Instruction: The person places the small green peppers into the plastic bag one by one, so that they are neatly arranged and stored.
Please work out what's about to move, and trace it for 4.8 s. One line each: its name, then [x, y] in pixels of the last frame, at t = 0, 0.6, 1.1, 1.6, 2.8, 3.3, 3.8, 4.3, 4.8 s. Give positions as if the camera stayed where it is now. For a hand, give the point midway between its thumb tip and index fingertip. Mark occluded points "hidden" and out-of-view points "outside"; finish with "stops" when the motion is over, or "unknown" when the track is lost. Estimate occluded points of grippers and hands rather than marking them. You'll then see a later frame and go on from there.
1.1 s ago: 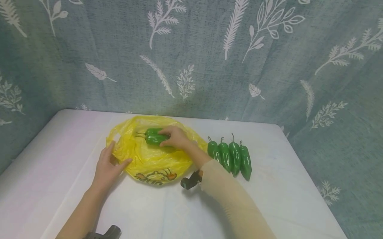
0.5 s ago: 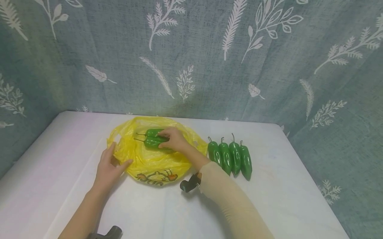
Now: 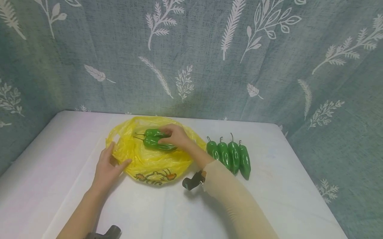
right hand: [154, 135] [158, 132] [167, 128] [176, 130] [198, 136] [209, 141] [218, 143] [229, 144] [237, 146]

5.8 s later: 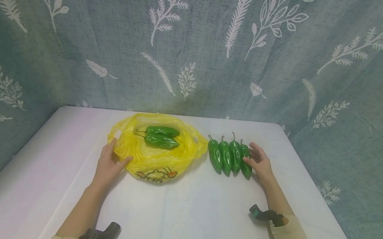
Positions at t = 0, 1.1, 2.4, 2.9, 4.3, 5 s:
small green pepper: [246, 161] [252, 156] [256, 152] [256, 148] [238, 142] [224, 138]
right hand: [242, 150] [242, 151] [249, 148] [248, 145] [229, 139] [215, 136]

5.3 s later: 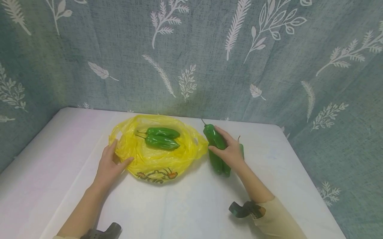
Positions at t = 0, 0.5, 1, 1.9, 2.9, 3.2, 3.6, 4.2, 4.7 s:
small green pepper: [215, 138] [201, 137] [183, 136] [158, 140] [156, 148] [156, 148] [159, 148] [159, 149] [160, 152]
right hand: [207, 137] [193, 137] [176, 137] [153, 142] [150, 149] [152, 149] stops

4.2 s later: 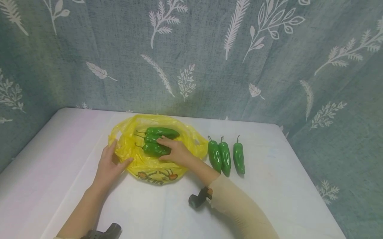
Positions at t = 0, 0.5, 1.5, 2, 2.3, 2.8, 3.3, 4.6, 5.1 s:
right hand: [153, 149] [153, 147] [166, 137] [178, 138] [187, 137] [203, 138] [218, 138] [236, 146] [233, 150]

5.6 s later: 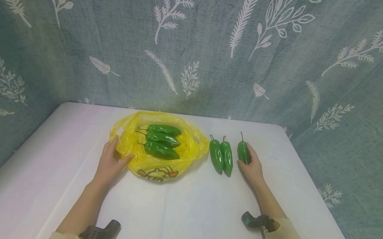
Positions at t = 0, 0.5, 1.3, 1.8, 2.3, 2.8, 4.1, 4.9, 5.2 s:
small green pepper: [244, 155] [247, 155] [247, 151] [244, 150] [239, 151] [230, 148] [199, 134] [178, 129] [167, 131]
right hand: [237, 151] [240, 151] [241, 148] [238, 147] [232, 149] [224, 147] [193, 135] [172, 130] [162, 131]

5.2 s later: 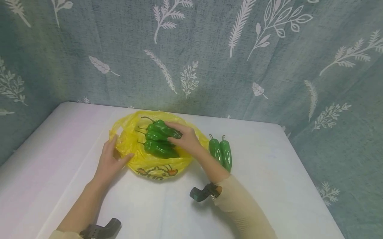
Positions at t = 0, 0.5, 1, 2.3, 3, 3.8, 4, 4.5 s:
small green pepper: [166, 130] [155, 143] [152, 152] [155, 155] stops
right hand: [162, 131] [149, 143] [147, 152] [155, 143] [174, 135] [200, 133] [206, 135] [219, 137]

